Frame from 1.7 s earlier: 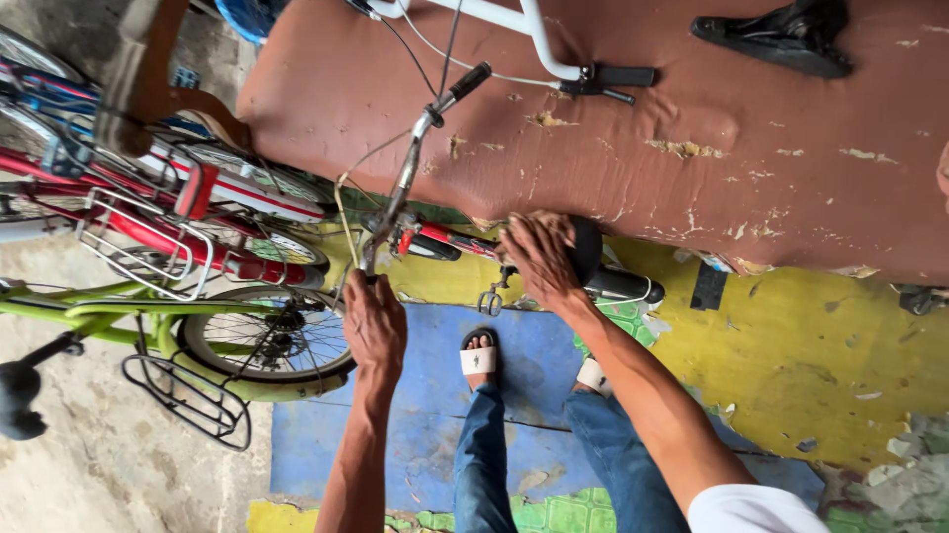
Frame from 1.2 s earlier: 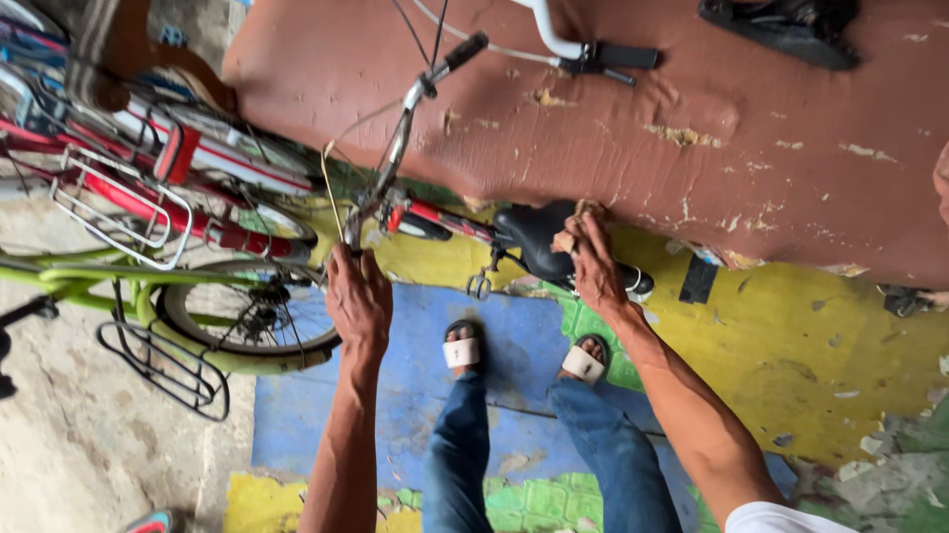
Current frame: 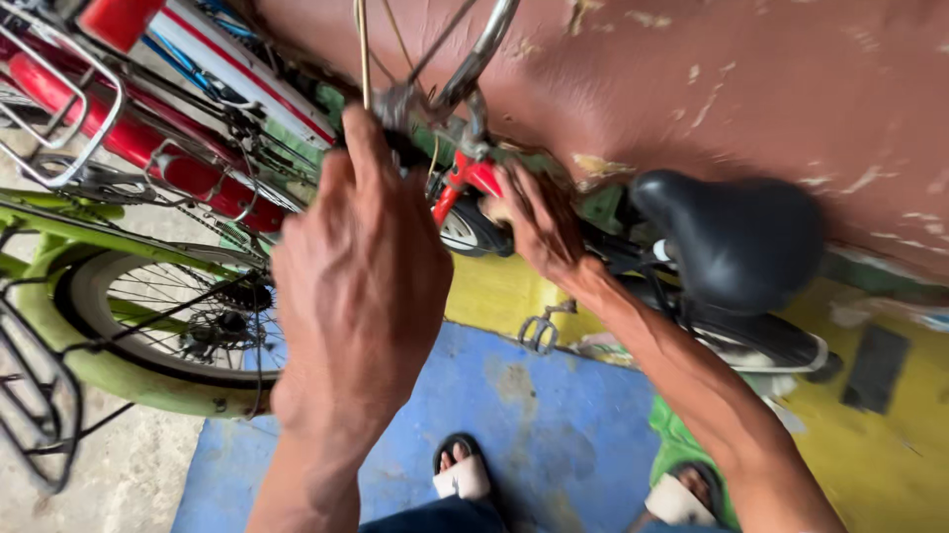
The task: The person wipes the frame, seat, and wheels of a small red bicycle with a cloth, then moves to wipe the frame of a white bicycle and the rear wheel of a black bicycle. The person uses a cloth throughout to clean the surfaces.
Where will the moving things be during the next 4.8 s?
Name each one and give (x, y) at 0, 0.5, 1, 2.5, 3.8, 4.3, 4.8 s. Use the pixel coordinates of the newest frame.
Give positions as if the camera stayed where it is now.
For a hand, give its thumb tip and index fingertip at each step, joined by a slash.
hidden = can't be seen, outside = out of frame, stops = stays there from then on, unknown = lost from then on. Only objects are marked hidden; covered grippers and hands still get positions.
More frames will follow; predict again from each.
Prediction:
small pinkish-beige cloth: (512, 190) (571, 220) (686, 286) (807, 334) (724, 279) (818, 279) (786, 203)
left hand: (407, 183)/(351, 125) (404, 202)/(359, 155) (396, 201)/(376, 179) (643, 268)/(629, 234) (645, 269)/(630, 237) (642, 267)/(625, 234) (599, 237)/(592, 214)
right hand: (509, 207)/(507, 172) (574, 232)/(561, 198) (682, 295)/(670, 269) (807, 337)/(805, 305) (728, 242)/(713, 249) (833, 257)/(812, 261) (738, 216)/(730, 183)

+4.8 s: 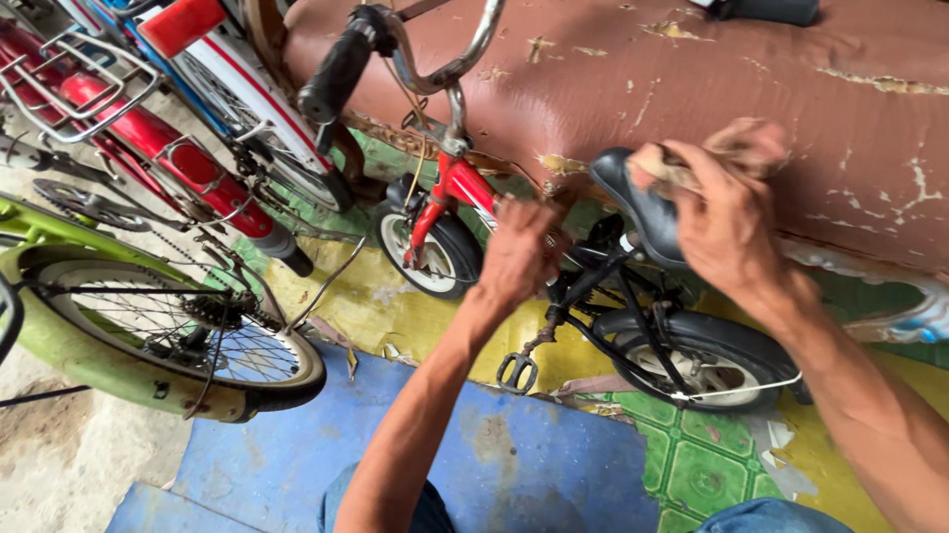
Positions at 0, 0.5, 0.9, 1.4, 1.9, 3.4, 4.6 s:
small pinkish-beige cloth: (712, 157) (454, 97) (471, 143) (481, 195) (491, 186) (494, 184) (552, 273)
left hand: (569, 233)/(562, 211) (373, 84)/(318, 38) (368, 74)/(362, 60) (356, 119)/(348, 105) (338, 128)/(331, 115) (337, 157)/(336, 140) (399, 132)/(395, 117)
right hand: (677, 176)/(665, 144) (453, 101)/(460, 68) (475, 141)/(463, 141) (489, 198)/(487, 185) (485, 189)/(476, 189) (491, 192)/(496, 216) (549, 305)/(524, 287)

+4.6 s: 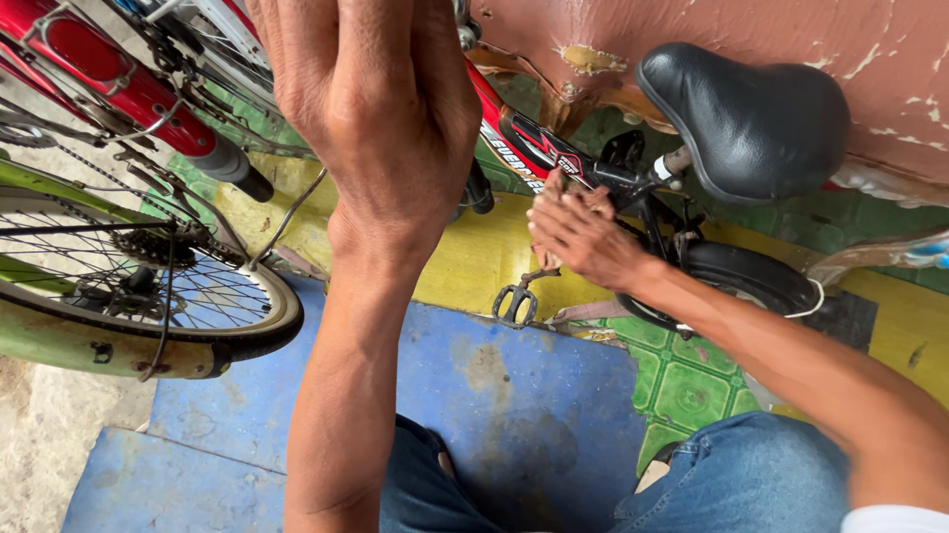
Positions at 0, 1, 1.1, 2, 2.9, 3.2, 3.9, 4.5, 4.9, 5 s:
small pinkish-beige cloth: (566, 200) (564, 229) (568, 235) (554, 294) (554, 311) (557, 268) (578, 278) (574, 209) (591, 201) (592, 214)
left hand: outside (406, 10)/outside (403, 4)/outside outside (531, 240)/(531, 239) (535, 243)/(537, 233) (556, 242)/(556, 231) (529, 215)/(534, 210) (519, 206)/(551, 218) (522, 204)/(555, 218)
right hand: (562, 237)/(534, 217) (574, 237)/(570, 212) (571, 241)/(573, 221) (576, 298)/(546, 282) (568, 271)/(562, 272) (561, 236)/(545, 225) (583, 271)/(586, 253) (548, 232)/(532, 203) (564, 235)/(555, 215) (572, 250)/(563, 232)

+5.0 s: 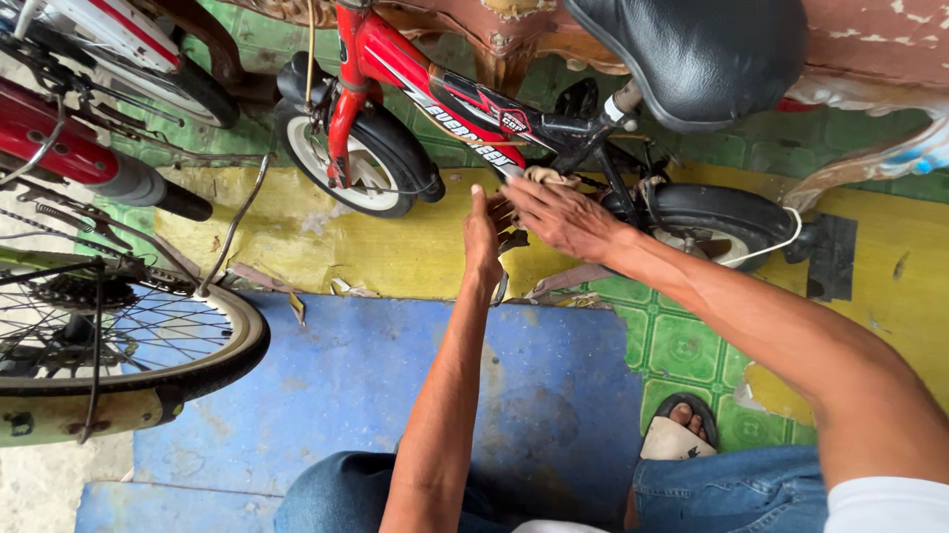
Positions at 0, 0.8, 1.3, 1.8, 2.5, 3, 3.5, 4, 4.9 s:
small pinkish-beige cloth: (546, 181) (514, 240) (529, 262) (551, 226) (500, 285) (524, 283) (511, 282) (550, 231) (749, 249)
left hand: (472, 182)/(511, 191) (491, 211)/(495, 209) (520, 205)/(518, 202) (515, 199)/(524, 217) (488, 239)/(489, 245) (506, 247)/(518, 242) (504, 232)/(510, 230) (532, 217)/(518, 213) (606, 239)/(600, 199)
right hand: (531, 221)/(520, 204) (520, 205)/(501, 195) (534, 235)/(531, 221) (557, 231)/(543, 204) (496, 245)/(495, 238) (535, 247)/(530, 244) (509, 256)/(511, 257) (563, 242)/(554, 220) (798, 238)/(783, 226)

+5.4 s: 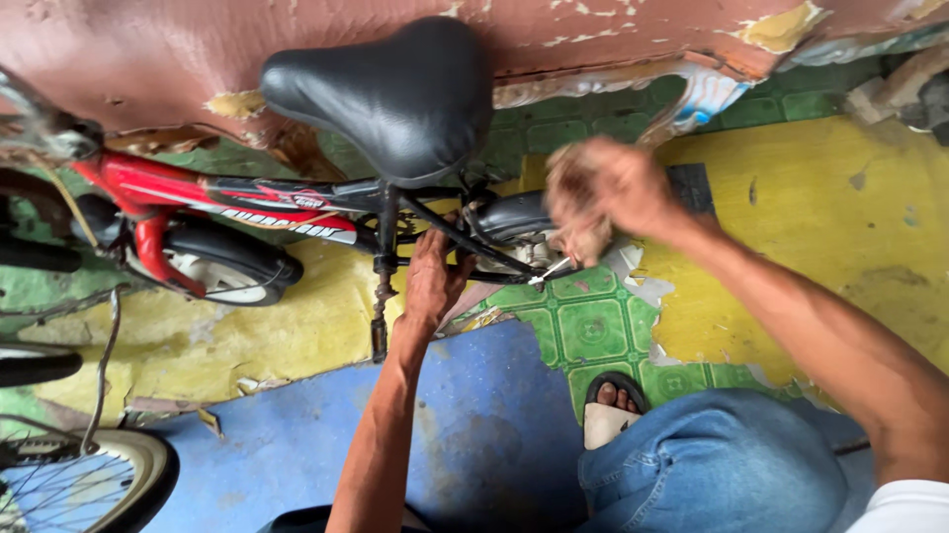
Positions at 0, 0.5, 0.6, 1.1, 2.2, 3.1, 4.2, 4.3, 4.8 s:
small pinkish-beige cloth: (577, 204) (639, 247) (633, 247) (632, 242) (655, 222) (549, 231) (525, 213) (547, 195) (502, 184)
left hand: (471, 260)/(452, 216) (558, 254)/(545, 207) (569, 248)/(554, 185) (554, 244)/(549, 190) (564, 237)/(554, 189) (482, 226)/(501, 190) (432, 238)/(425, 217) (418, 235)/(407, 209) (404, 216)/(380, 184)
right hand: (594, 179)/(562, 163) (637, 240)/(620, 188) (624, 250)/(613, 192) (617, 240)/(610, 194) (664, 210)/(655, 183) (553, 226)/(549, 208) (536, 210)/(524, 192) (549, 191)/(539, 186) (507, 207)/(493, 202)

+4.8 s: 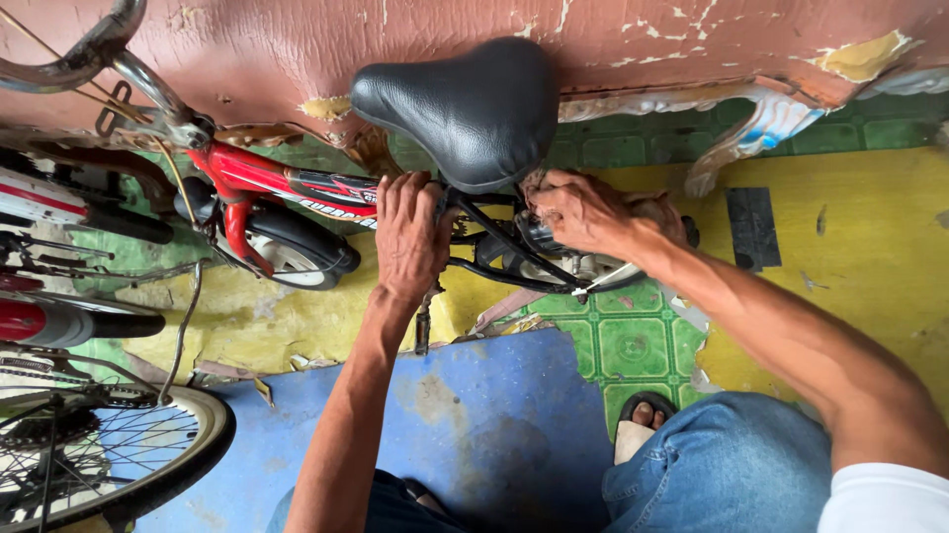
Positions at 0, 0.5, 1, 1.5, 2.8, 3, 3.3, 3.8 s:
small pinkish-beige cloth: (549, 192) (533, 233) (538, 285) (537, 296) (525, 283) (526, 292) (534, 254) (567, 239)
left hand: (456, 215)/(438, 184) (456, 213)/(440, 185) (510, 279)/(516, 261) (498, 288)/(490, 254) (502, 214)/(494, 210) (500, 214)/(496, 209) (504, 208)/(504, 212) (544, 245)/(545, 234)
right hand: (551, 214)/(539, 209) (548, 260)/(532, 245) (537, 297)/(541, 257) (542, 296)/(536, 273) (538, 280)/(521, 247) (532, 279)/(525, 272) (553, 227)/(548, 218) (566, 235)/(561, 219)

